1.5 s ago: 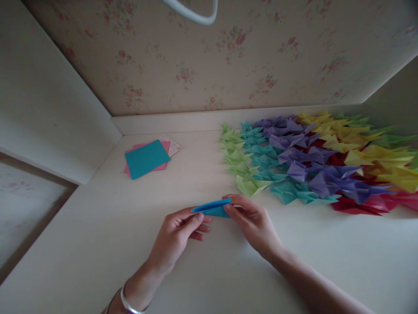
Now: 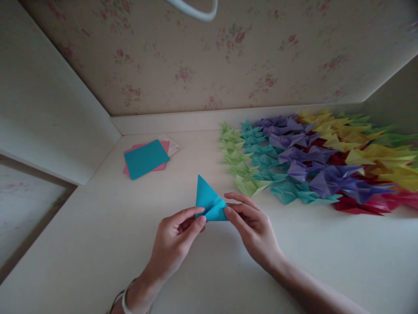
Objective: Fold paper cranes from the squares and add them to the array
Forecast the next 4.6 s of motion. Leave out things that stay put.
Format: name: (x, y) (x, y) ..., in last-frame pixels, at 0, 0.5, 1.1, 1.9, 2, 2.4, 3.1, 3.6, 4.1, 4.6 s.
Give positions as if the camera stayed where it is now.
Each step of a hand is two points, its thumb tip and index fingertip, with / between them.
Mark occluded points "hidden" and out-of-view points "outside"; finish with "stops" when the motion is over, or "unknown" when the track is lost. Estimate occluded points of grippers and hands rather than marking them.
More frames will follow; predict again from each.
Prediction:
folded blue origami paper: (209, 201) (210, 203) (209, 210) (210, 209) (205, 207) (203, 206) (213, 211) (204, 206) (215, 215) (232, 247)
left hand: (205, 218)/(205, 211) (205, 216)/(198, 196) (211, 221)/(211, 227) (208, 218)/(208, 225) (204, 215)/(204, 222) (202, 214)/(202, 218) (213, 222)/(213, 230) (206, 214)/(204, 231) (213, 223)/(205, 245) (224, 247)/(211, 266)
right hand: (227, 210)/(221, 214) (224, 209)/(227, 213) (223, 212)/(228, 209) (217, 218)/(223, 201) (221, 214)/(226, 200) (221, 211)/(226, 204) (212, 222)/(212, 246) (247, 188)/(233, 195) (233, 206)/(223, 205) (215, 236)/(210, 239)

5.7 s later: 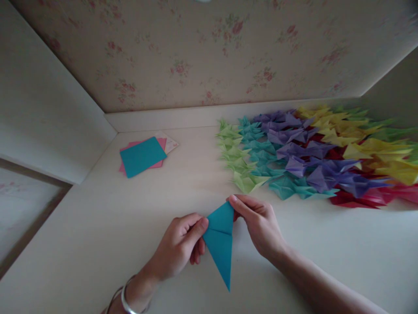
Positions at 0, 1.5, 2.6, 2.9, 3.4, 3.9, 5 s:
folded blue origami paper: (221, 237) (215, 228) (224, 230) (226, 235) (225, 230) (226, 240) (228, 235)
left hand: (209, 218)/(205, 242) (218, 236)/(217, 217) (215, 241)/(221, 212) (213, 232)/(217, 214) (207, 223)/(208, 214) (212, 223)/(217, 216) (214, 223)/(221, 225)
right hand: (229, 196)/(233, 216) (213, 222)/(213, 217) (223, 217)/(232, 187) (222, 226)/(226, 190) (217, 222)/(226, 192) (223, 224)/(225, 199) (221, 232)/(215, 211)

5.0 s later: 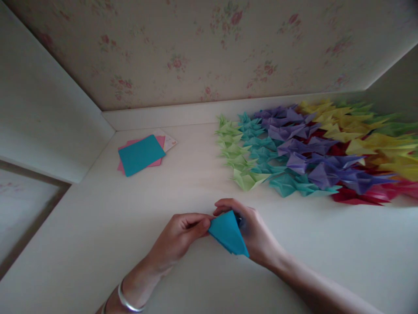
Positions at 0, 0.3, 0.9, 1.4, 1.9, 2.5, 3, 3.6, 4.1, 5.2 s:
folded blue origami paper: (228, 233) (230, 238) (229, 239) (230, 242) (230, 238) (223, 235) (216, 233) (211, 228) (214, 238) (211, 215)
left hand: (213, 221)/(221, 223) (215, 228)/(221, 217) (213, 223)/(218, 217) (211, 222)/(215, 218) (211, 221)/(214, 217) (210, 215)/(215, 214) (205, 211)/(207, 212) (201, 207)/(203, 217) (207, 212)/(201, 233) (196, 214)/(199, 202)
right hand: (221, 231)/(215, 209) (222, 229)/(216, 213) (221, 231)/(215, 214) (227, 224)/(219, 217) (228, 225)/(222, 226) (222, 228)/(217, 220) (222, 229)/(211, 215) (215, 213)/(215, 223) (216, 212)/(216, 226) (233, 205)/(220, 201)

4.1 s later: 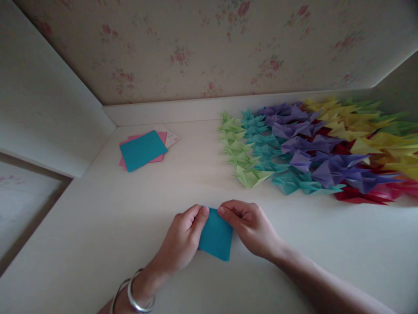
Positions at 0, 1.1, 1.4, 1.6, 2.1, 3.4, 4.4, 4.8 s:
folded blue origami paper: (216, 234) (215, 211) (215, 212) (216, 212) (214, 217) (207, 217) (216, 220) (214, 230)
left hand: (210, 208)/(203, 229) (200, 209)/(202, 198) (201, 210)/(202, 199) (204, 217)/(206, 201) (210, 231)/(216, 215) (208, 213)/(203, 233) (208, 212)/(209, 197) (214, 216)/(213, 225)
right hand: (219, 208)/(219, 222) (237, 201)/(223, 197) (228, 218)/(221, 200) (228, 214)/(222, 204) (223, 227)/(218, 225) (216, 222)/(218, 222) (226, 207)/(230, 212) (219, 214)/(221, 211)

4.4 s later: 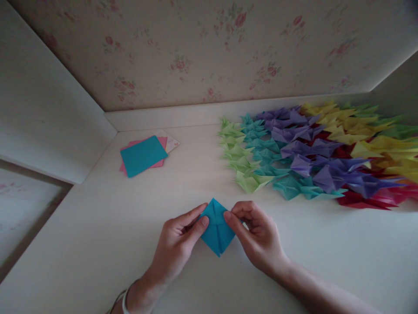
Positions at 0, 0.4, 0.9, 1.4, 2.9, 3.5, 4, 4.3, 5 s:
folded blue origami paper: (217, 227) (215, 238) (212, 244) (210, 246) (215, 230) (213, 237) (217, 240) (219, 235) (222, 236)
left hand: (209, 219)/(209, 203) (215, 224)/(214, 232) (209, 219)/(201, 237) (205, 216)/(198, 235) (201, 226)/(214, 225) (214, 230)/(218, 244) (210, 242)/(215, 223) (205, 226)/(210, 219) (205, 238)/(221, 233)
right hand: (227, 213)/(231, 219) (220, 221)/(222, 218) (213, 230)/(215, 218) (215, 226)/(213, 216) (229, 220)/(220, 222) (225, 224)/(216, 226) (231, 222)/(226, 222) (234, 217)/(226, 213) (233, 214)/(230, 220)

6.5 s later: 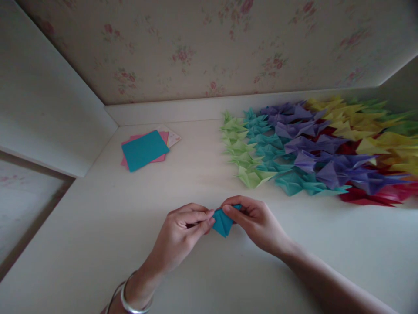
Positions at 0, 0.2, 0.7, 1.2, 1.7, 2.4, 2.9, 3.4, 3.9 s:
folded blue origami paper: (223, 221) (222, 221) (222, 221) (222, 222) (217, 226) (216, 231) (217, 227) (209, 206) (220, 209)
left hand: (214, 221)/(220, 218) (213, 220)/(219, 217) (211, 213)/(215, 209) (212, 215)/(214, 218) (214, 219)/(216, 230) (215, 221)/(216, 234) (215, 219)/(215, 231) (203, 203)/(206, 201) (214, 217)/(224, 206)
right hand: (224, 208)/(219, 212) (223, 212)/(219, 214) (220, 218)/(220, 209) (219, 220)/(219, 207) (219, 215)/(217, 224) (219, 216)/(218, 227) (224, 208)/(223, 221) (218, 234)/(208, 233) (214, 224)/(217, 218)

